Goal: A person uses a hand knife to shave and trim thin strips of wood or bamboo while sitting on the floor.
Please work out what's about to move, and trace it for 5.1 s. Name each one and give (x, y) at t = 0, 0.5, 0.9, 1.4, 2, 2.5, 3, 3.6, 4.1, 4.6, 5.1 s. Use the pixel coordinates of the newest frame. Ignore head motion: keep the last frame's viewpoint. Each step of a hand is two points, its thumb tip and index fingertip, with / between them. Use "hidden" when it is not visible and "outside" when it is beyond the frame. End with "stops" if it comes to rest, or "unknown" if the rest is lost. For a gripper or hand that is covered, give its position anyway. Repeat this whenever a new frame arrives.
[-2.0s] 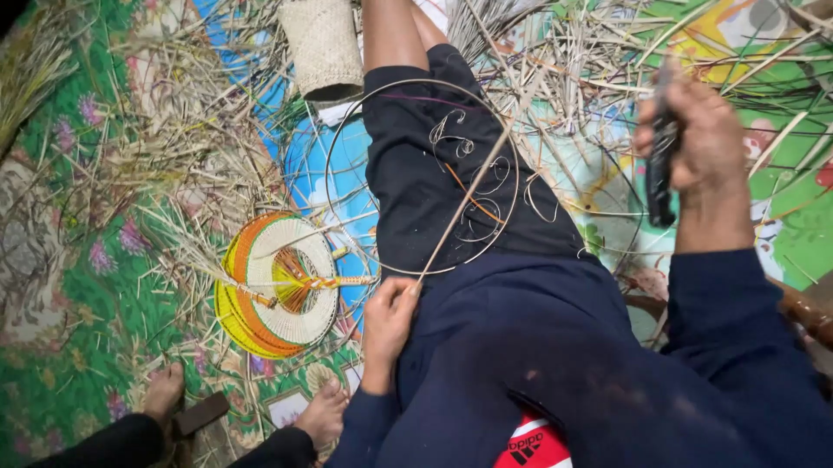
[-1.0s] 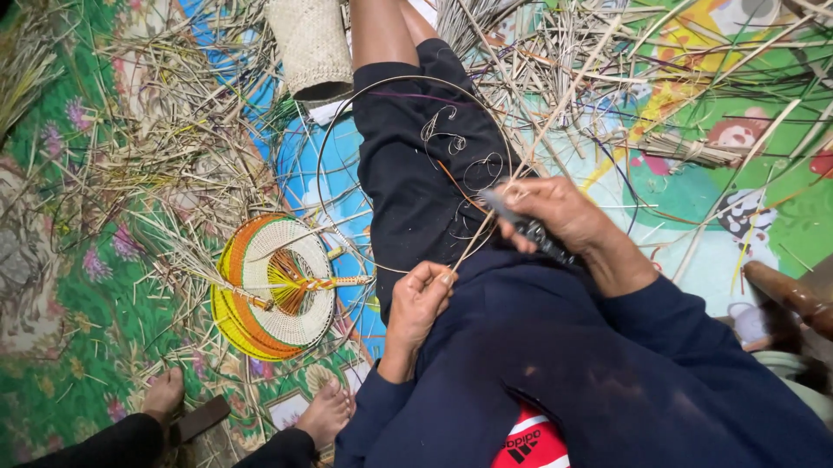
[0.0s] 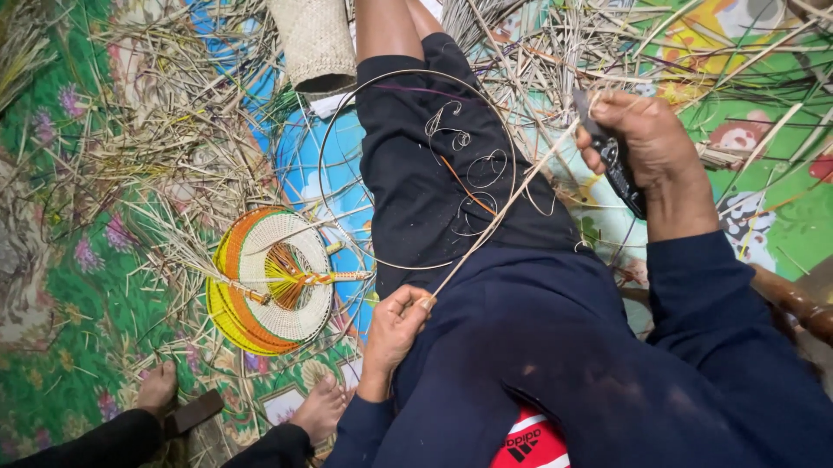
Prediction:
black-handled knife: (608, 151) (687, 138) (508, 254) (524, 235) (562, 204) (580, 193) (627, 142) (609, 189) (506, 256) (554, 223) (603, 190)
long thin bamboo strip: (527, 179) (475, 173) (495, 162) (516, 174) (534, 175) (529, 187) (538, 175) (490, 187) (523, 158) (552, 157) (539, 179)
left hand: (429, 305)/(432, 305) (416, 285)/(419, 272) (454, 242)/(459, 228) (454, 260)/(461, 245) (442, 289)/(450, 276) (427, 304)/(435, 292) (432, 302)/(443, 287) (444, 268)/(451, 262) (464, 240)/(465, 237) (454, 257)/(456, 256) (428, 279)/(430, 276)
right hand: (597, 110)/(589, 109) (709, 64)/(698, 73) (487, 227)/(461, 209) (509, 206)/(493, 202) (547, 171)/(535, 176) (563, 162)/(546, 158) (618, 103)/(602, 95) (599, 142)/(586, 114) (489, 225)/(471, 220) (539, 185)/(524, 185) (588, 145)/(577, 146)

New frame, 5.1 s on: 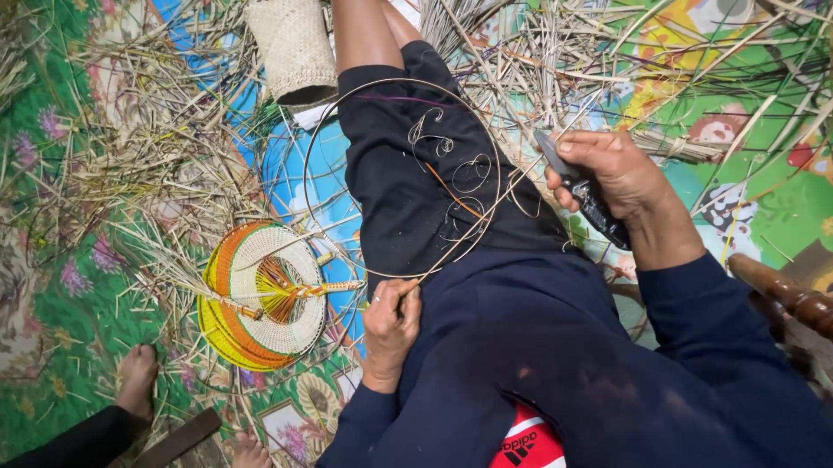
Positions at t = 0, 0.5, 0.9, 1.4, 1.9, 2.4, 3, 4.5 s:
black-handled knife: (581, 190) (666, 144) (483, 265) (498, 250) (525, 225) (576, 183) (489, 257) (571, 183)
long thin bamboo strip: (518, 182) (432, 165) (441, 202) (459, 191) (489, 204) (501, 201) (453, 189) (489, 200)
left hand: (415, 285)/(416, 282) (394, 280)/(395, 270) (442, 249)/(443, 241) (440, 270)/(444, 261) (431, 291)/(434, 281) (418, 322)/(422, 315) (447, 246)/(447, 242) (405, 305)/(405, 301)
right hand: (563, 146)/(554, 148) (691, 84)/(679, 73) (460, 240)/(436, 230) (478, 222)/(462, 227) (507, 194)/(489, 185) (557, 147)/(543, 146) (470, 230)/(447, 227) (552, 144)/(537, 141)

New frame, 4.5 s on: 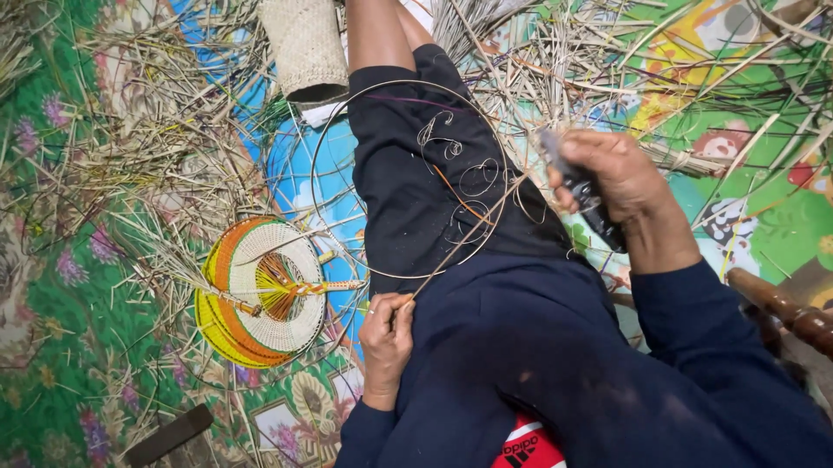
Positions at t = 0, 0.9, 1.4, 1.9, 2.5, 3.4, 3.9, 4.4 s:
black-handled knife: (582, 190) (483, 265) (489, 254) (529, 218) (602, 163) (494, 259) (523, 225) (573, 174)
long thin bamboo strip: (498, 204) (470, 166) (478, 184) (486, 201) (450, 181) (495, 174) (508, 173) (499, 199)
left hand: (410, 305)/(409, 301) (435, 247)/(439, 240) (443, 250)/(444, 246) (427, 287)/(428, 283) (408, 284)/(411, 283) (454, 260)/(457, 255) (440, 296)/(443, 289) (417, 321)/(421, 318)
right hand: (564, 150)/(549, 147) (457, 237)/(436, 224) (469, 224)/(454, 225) (512, 182)/(496, 176) (595, 102)/(592, 98) (475, 234)/(463, 240) (504, 195)/(490, 198) (548, 138)/(552, 152)

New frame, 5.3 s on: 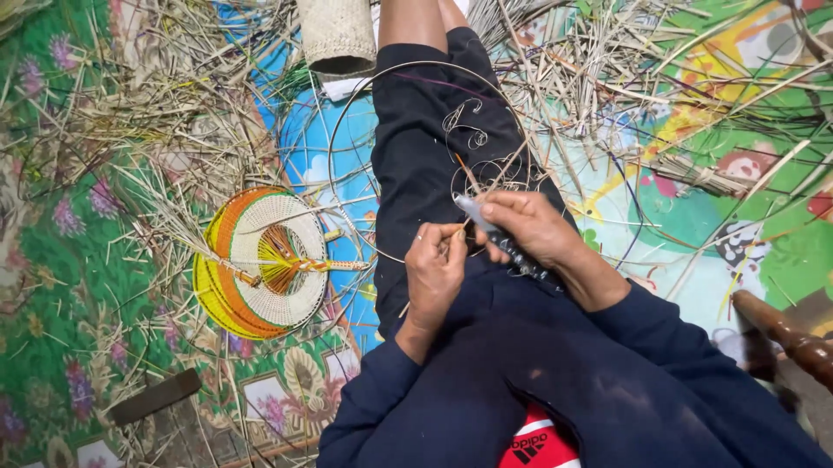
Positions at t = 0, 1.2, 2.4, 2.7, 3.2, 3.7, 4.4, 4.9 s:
black-handled knife: (502, 241) (700, 145) (515, 239) (548, 220) (577, 200) (711, 128) (481, 248) (520, 219)
long thin bamboo strip: (505, 166) (315, 197) (500, 201) (511, 198) (502, 206) (442, 184) (481, 163) (490, 181)
left hand: (460, 231)/(460, 229) (319, 281)/(319, 279) (457, 262)/(460, 248) (439, 286)/(442, 273) (404, 303)/(406, 292) (367, 301)/(366, 291) (442, 228)/(440, 226) (432, 252)/(432, 250)
right hand: (487, 208)/(473, 209) (736, 70)/(720, 62) (502, 209)/(488, 209) (534, 185)/(522, 190) (561, 159)/(554, 165) (741, 67)/(727, 57) (460, 217)/(444, 206) (505, 178)/(492, 173)

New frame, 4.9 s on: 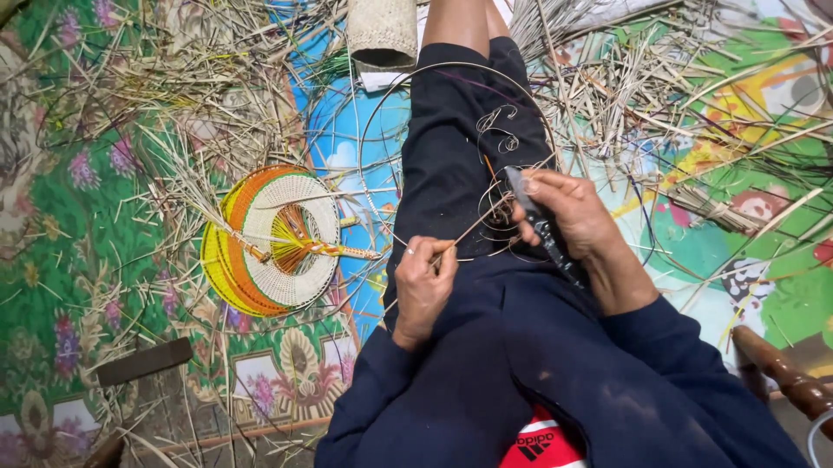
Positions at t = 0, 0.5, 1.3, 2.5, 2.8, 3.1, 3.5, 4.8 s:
black-handled knife: (541, 227) (581, 208) (574, 241) (620, 188) (525, 242) (522, 245) (521, 245) (604, 186)
long thin bamboo strip: (518, 186) (501, 199) (470, 146) (499, 214) (526, 171) (532, 170) (538, 165) (518, 208)
left hand: (452, 248)/(453, 247) (405, 260)/(408, 259) (397, 184)/(389, 171) (429, 266)/(431, 264) (486, 232)/(482, 222) (490, 224)/(486, 217) (485, 240)/(482, 232) (407, 314)/(407, 307)
right hand: (533, 186)/(520, 179) (578, 158)/(564, 153) (566, 207)/(547, 182) (633, 133)/(627, 126) (508, 207)/(496, 200) (506, 212)/(490, 204) (510, 216)/(495, 214) (598, 146)/(588, 146)

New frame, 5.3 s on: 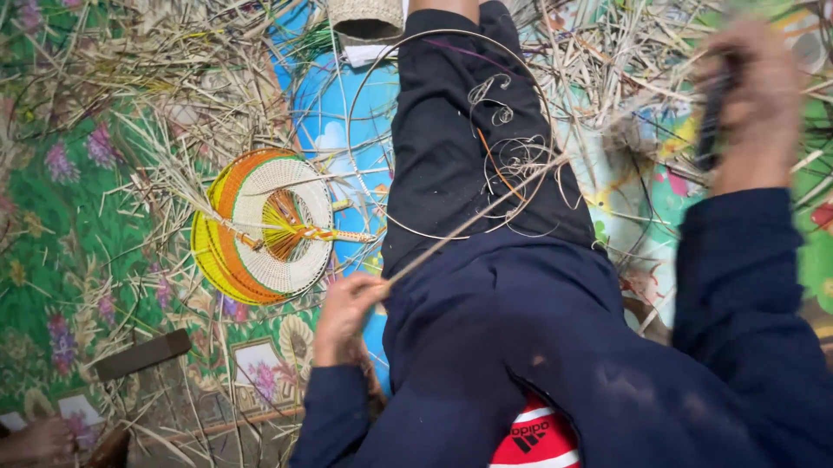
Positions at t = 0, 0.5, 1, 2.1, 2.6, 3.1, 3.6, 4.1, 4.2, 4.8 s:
black-handled knife: (715, 104) (537, 225) (529, 223) (593, 165) (678, 105) (590, 186) (484, 233) (524, 202) (540, 188) (589, 150)
long thin bamboo strip: (482, 213) (508, 131) (536, 145) (526, 170) (522, 173) (457, 114) (491, 134) (515, 142) (509, 154) (489, 168)
left hand: (385, 293)/(386, 289) (461, 217)/(459, 213) (470, 236)/(472, 233) (412, 292)/(412, 285) (384, 298)/(386, 289) (413, 228)/(407, 224) (443, 214)/(440, 213) (428, 243)/(428, 243) (418, 252)/(416, 251) (375, 279)/(378, 269)
right hand: (733, 31)/(734, 34) (519, 188)/(502, 177) (516, 195)/(497, 187) (582, 129)/(568, 121) (673, 55)/(670, 58) (567, 142)/(550, 132) (464, 202)/(447, 194) (508, 166)/(493, 157) (527, 148)/(515, 140) (578, 103)/(567, 105)

